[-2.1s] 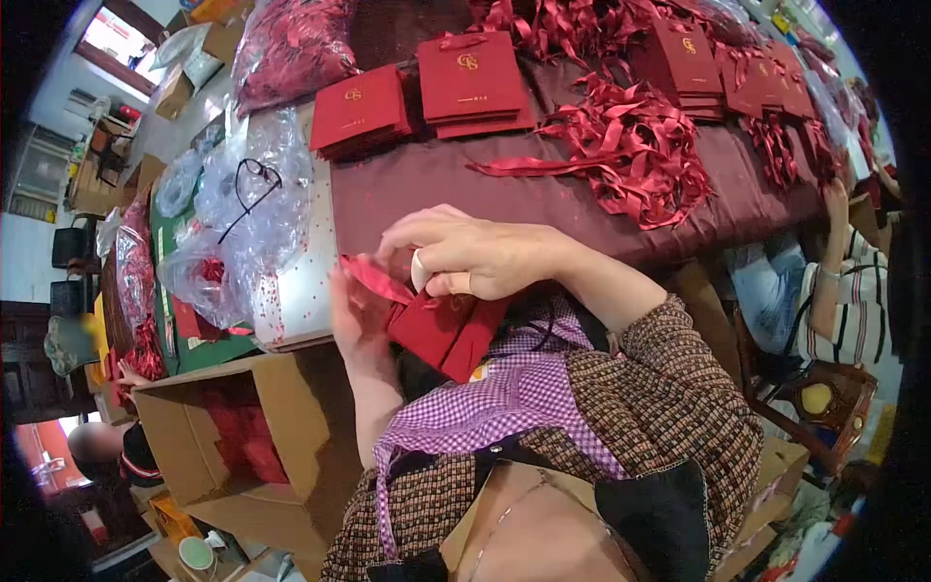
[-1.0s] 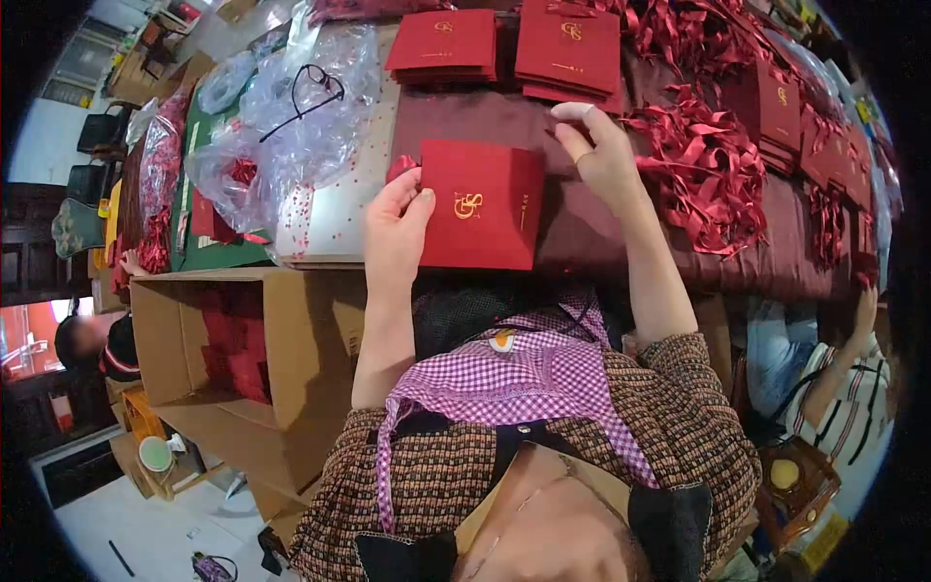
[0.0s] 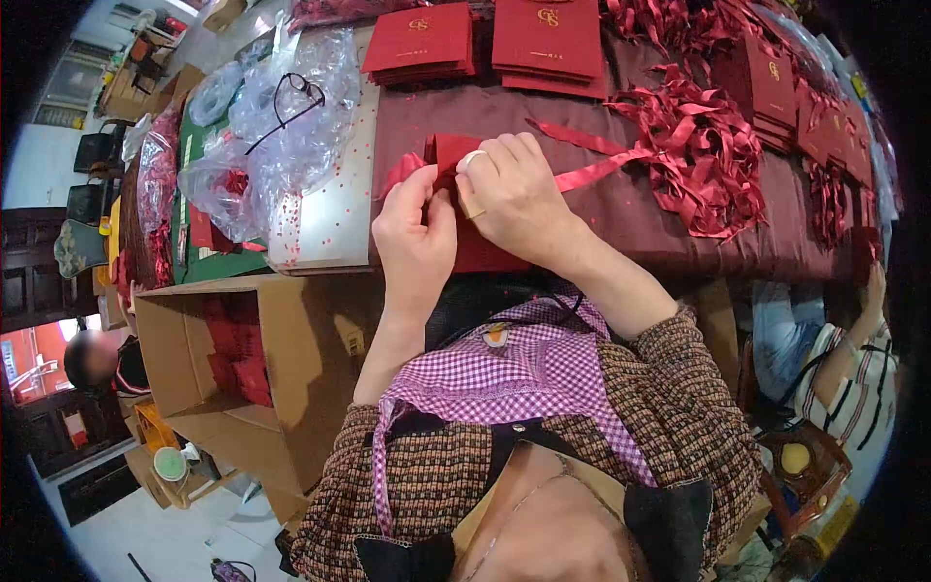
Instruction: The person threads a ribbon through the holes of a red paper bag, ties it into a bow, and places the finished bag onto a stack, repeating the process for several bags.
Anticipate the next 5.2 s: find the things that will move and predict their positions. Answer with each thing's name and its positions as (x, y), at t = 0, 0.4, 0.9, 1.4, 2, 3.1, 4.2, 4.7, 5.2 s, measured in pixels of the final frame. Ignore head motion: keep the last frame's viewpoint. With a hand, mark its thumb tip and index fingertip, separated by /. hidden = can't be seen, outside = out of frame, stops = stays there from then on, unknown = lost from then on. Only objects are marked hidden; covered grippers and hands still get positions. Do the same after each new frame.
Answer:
red paper bag with gold logo: (477, 233) (484, 234) (485, 240) (492, 269) (488, 244) (462, 188) (474, 170) (474, 170) (473, 152)
red satin ribbon: (589, 173) (596, 170) (607, 181) (613, 182) (529, 208) (508, 170) (470, 142) (471, 137) (467, 128)
left hand: (439, 194)/(432, 171) (439, 200)/(443, 177) (436, 205)/(438, 193) (430, 207)/(437, 209) (360, 182)/(363, 178) (409, 183)/(405, 189) (433, 200)/(430, 173) (439, 204)/(434, 184) (438, 202)/(437, 193)
right hand: (471, 175)/(475, 172) (475, 181)/(487, 176) (475, 214)/(477, 197) (483, 215)/(476, 210) (493, 169)/(487, 164) (607, 201)/(585, 186) (472, 211)/(474, 202) (468, 207)/(476, 204) (465, 211)/(471, 198)

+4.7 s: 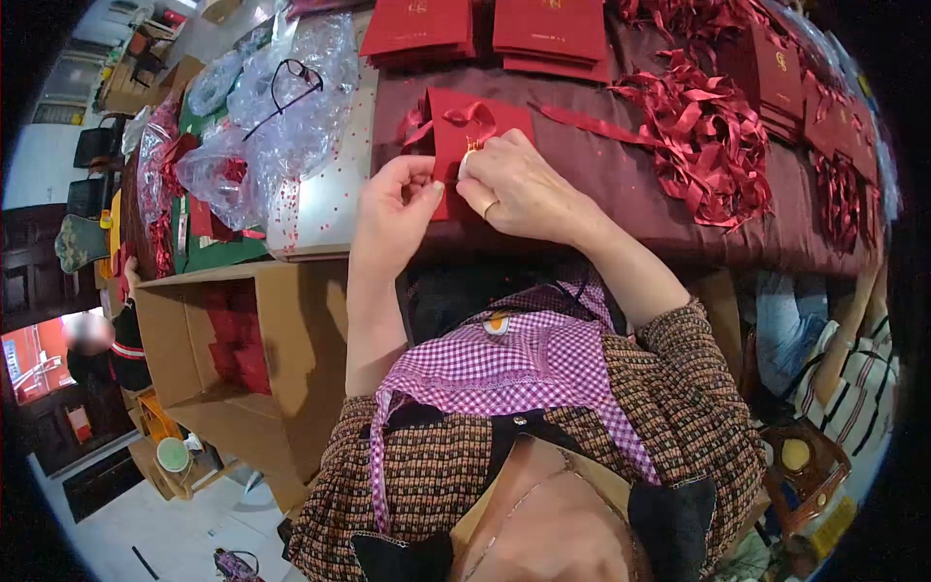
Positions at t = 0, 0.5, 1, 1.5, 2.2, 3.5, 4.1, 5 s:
red paper bag with gold logo: (474, 151) (472, 135) (479, 138) (477, 162) (508, 258) (514, 243) (564, 101) (528, 183)
red satin ribbon: (470, 116) (464, 114) (465, 119) (465, 132) (441, 174) (420, 165) (475, 87) (462, 182)
left hand: (438, 187)/(433, 166) (437, 184)/(436, 175) (441, 188)/(438, 168) (435, 207)/(438, 197) (447, 240)/(455, 227) (436, 196)/(445, 178) (386, 173)/(405, 164) (388, 172)/(396, 157)
right hand: (468, 189)/(476, 186) (464, 193)/(471, 180) (464, 194)/(469, 184) (471, 199)/(479, 201) (480, 263)/(451, 213) (472, 187)/(471, 133) (596, 117)/(585, 86) (552, 174)/(541, 146)

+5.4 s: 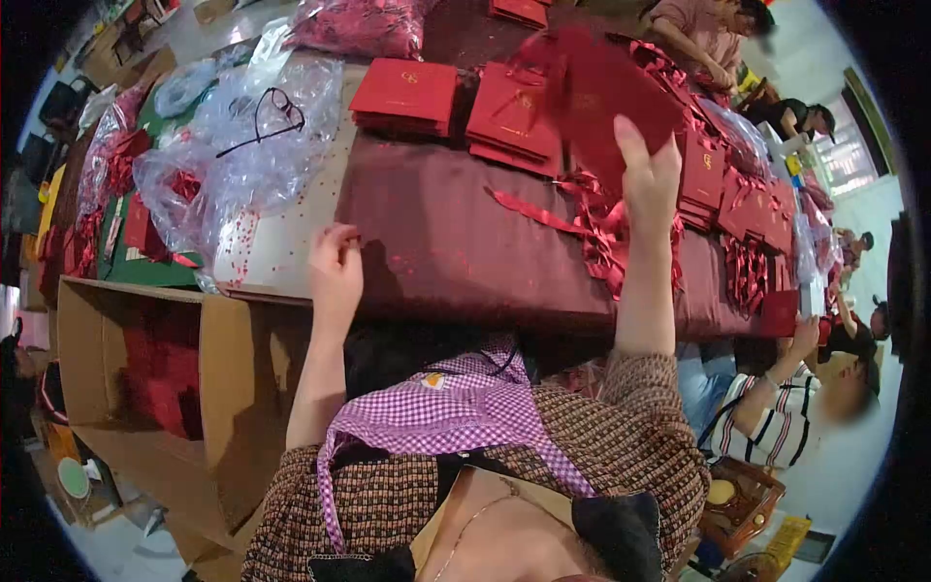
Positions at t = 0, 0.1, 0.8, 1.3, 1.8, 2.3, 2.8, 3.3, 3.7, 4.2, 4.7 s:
red paper bag with gold logo: (608, 105) (592, 51) (521, 116) stops
stack of flat red paper bags: (404, 97) (404, 97) (404, 97) (405, 90) (394, 94) (394, 95) (390, 98) (389, 103) (423, 125) (367, 211) (377, 213)
left hand: (352, 242)/(353, 232) (357, 241)/(359, 234) (351, 240)/(353, 234) (369, 73)/(356, 77) (378, 74)/(377, 85) (377, 80)/(378, 86) (371, 83)/(368, 88) (353, 94)/(351, 72) (351, 158)/(353, 145) (325, 213)/(328, 181) (345, 205)/(325, 188)
right hand: (619, 119)/(625, 98) (597, 77)/(609, 56) (518, 143)/(522, 109) (438, 98)/(446, 86) (417, 96)/(455, 81) (416, 101)/(451, 85) (421, 90)/(455, 83) (431, 109)/(435, 89) (448, 175)/(465, 134) (400, 260)/(413, 206) (468, 209)/(478, 186)

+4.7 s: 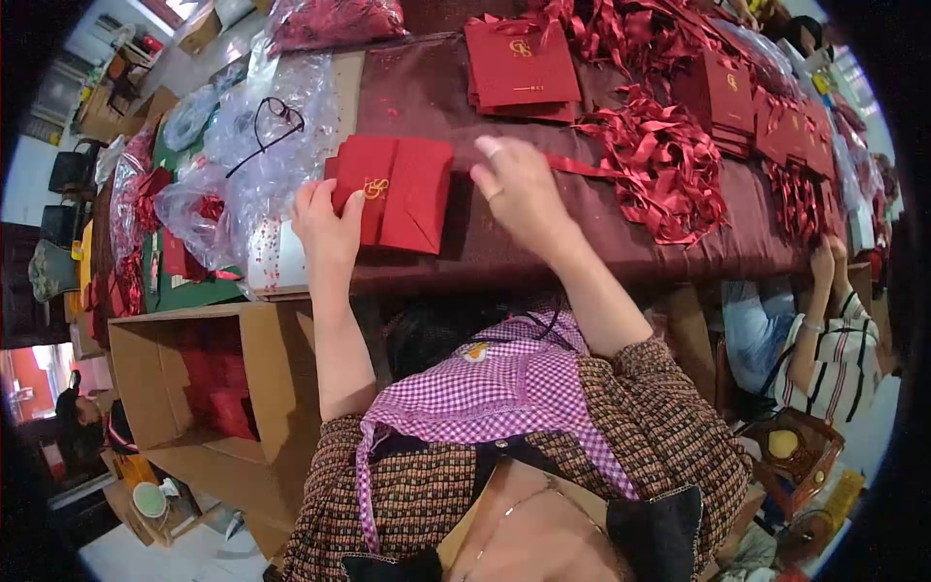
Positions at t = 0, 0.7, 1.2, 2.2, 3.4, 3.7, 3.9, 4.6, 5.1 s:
red paper bag with gold logo: (400, 192) (461, 206) (476, 225) (496, 219) (511, 249) (515, 240) (514, 248) (517, 256) (506, 236)
red satin ribbon: (582, 167) (594, 191) (614, 196) (600, 187) (608, 189) (622, 187) (621, 189) (481, 200) (479, 171)
left hand: (356, 193)/(333, 181) (417, 195)/(403, 185) (436, 193)/(435, 186) (454, 216)/(452, 185) (482, 219)/(479, 187) (475, 225)/(479, 196) (476, 218)/(487, 195) (407, 186)/(417, 191) (397, 190)/(410, 208)
right hand: (478, 171)/(484, 145) (483, 196)/(484, 186) (491, 206)/(496, 196) (523, 204)/(524, 194) (504, 202)/(507, 196) (511, 208)/(512, 185) (507, 218)/(511, 197) (523, 205)/(521, 198) (521, 169)/(519, 164)

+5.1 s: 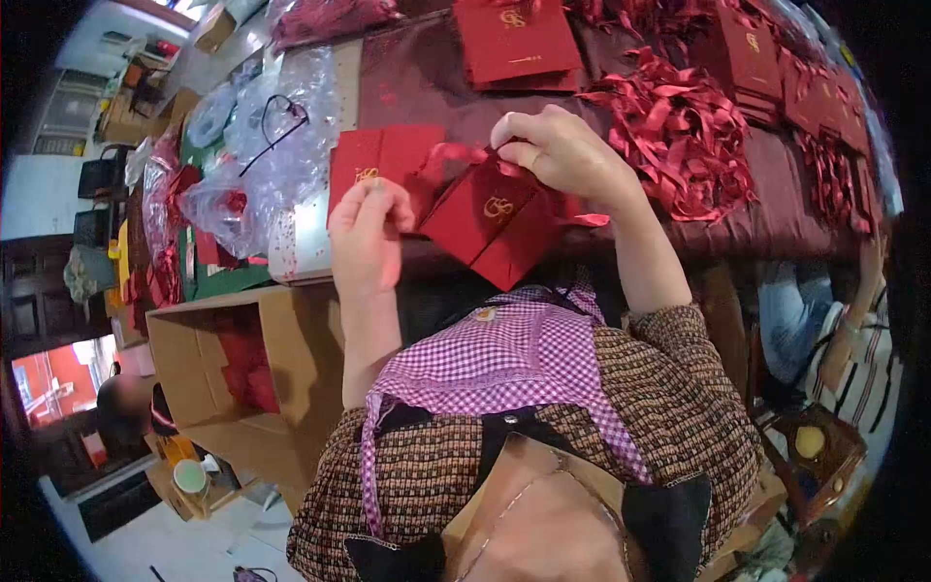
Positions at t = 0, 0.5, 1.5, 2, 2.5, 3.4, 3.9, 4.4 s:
red paper bag with gold logo: (496, 218) (502, 219) (483, 173) (483, 159) (489, 161) (496, 147) (487, 159) (491, 146)
red satin ribbon: (463, 153) (462, 152) (518, 147) (484, 129) (487, 134) (481, 140) (479, 135) (467, 133)
left hand: (377, 182)/(392, 197) (458, 204)/(445, 188) (422, 172)/(424, 178) (445, 194)/(448, 171) (456, 202)/(456, 177) (453, 210)/(457, 191) (443, 196)/(440, 177) (452, 199)/(451, 181)
right hand: (508, 148)/(506, 142) (498, 148)/(492, 139) (631, 197)/(616, 181) (531, 200)/(535, 187) (489, 197)/(497, 193) (485, 205)/(495, 202) (484, 199)/(492, 200) (485, 192)/(491, 192)

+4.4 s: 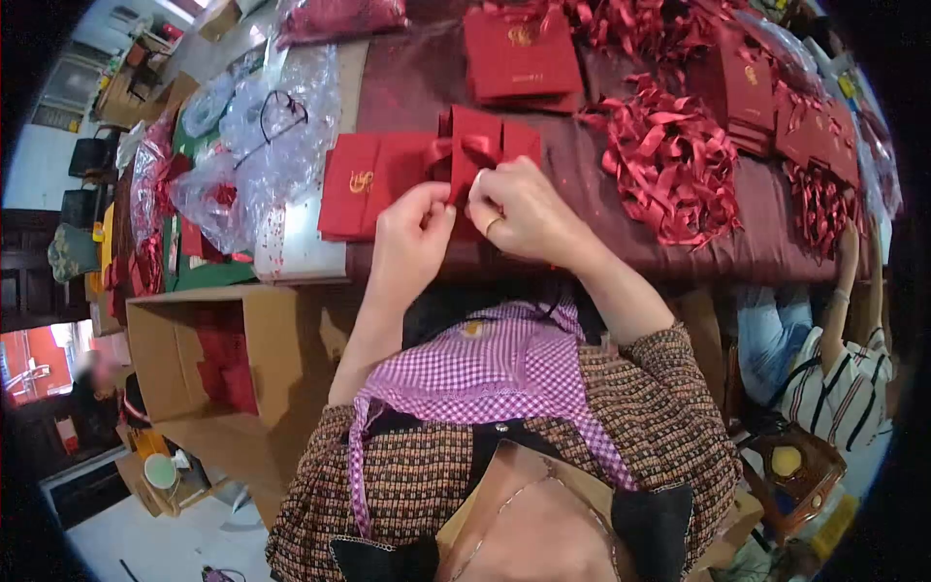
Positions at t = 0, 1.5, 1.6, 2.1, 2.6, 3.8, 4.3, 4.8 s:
red paper bag with gold logo: (490, 160) (520, 292) (501, 287) (492, 277) (500, 241) (486, 219) (487, 220) (492, 231)
red satin ribbon: (468, 145) hidden (466, 249) (443, 206) (423, 185) (414, 178) (420, 171) (420, 168)
red satin ribbon: hidden hidden hidden hidden hidden (611, 148) (596, 166) (588, 176)
left hand: (448, 209)/(447, 192) (458, 255)/(467, 257) (442, 230)/(448, 239) (444, 223)/(466, 199) (438, 205)/(438, 203) (434, 199)/(433, 177) (441, 195)/(441, 177) (450, 194)/(447, 176)
right hand: (480, 205)/(487, 206) (493, 286)/(498, 253) (507, 299)/(512, 267) (486, 242)/(496, 219) (584, 121)/(587, 104) (531, 162)/(538, 149) (489, 185)/(490, 172) (472, 185)/(479, 179)

